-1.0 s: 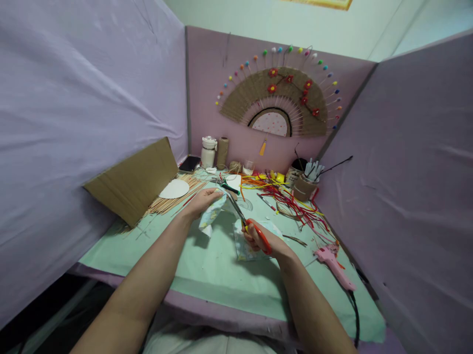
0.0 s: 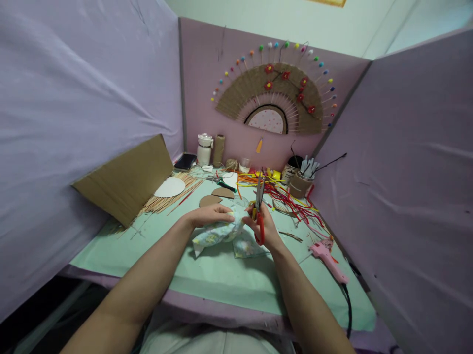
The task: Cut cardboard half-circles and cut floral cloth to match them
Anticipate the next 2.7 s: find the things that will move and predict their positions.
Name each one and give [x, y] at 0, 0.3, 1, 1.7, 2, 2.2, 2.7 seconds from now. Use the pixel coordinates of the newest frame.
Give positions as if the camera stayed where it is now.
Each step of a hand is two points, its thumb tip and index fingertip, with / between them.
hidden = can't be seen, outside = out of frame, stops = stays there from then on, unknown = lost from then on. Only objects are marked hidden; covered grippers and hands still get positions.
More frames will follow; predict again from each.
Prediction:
red and yellow handled scissors: [259, 211] [269, 206] [266, 209] [236, 227] [235, 227] [236, 226] [239, 225]
light blue floral cloth: [231, 230] [237, 226] [235, 218] [224, 213] stops
left hand: [236, 220]/[227, 225] [242, 209]/[233, 217] [233, 198]/[231, 201] [217, 186]/[214, 188] [217, 185]/[213, 187] [221, 187]/[217, 189] [224, 190]/[222, 188]
right hand: [242, 218]/[250, 211] [252, 207]/[263, 205] [256, 205]/[256, 210] [234, 221]/[236, 249] [233, 222]/[234, 249] [233, 221]/[235, 249] [235, 218]/[235, 239]

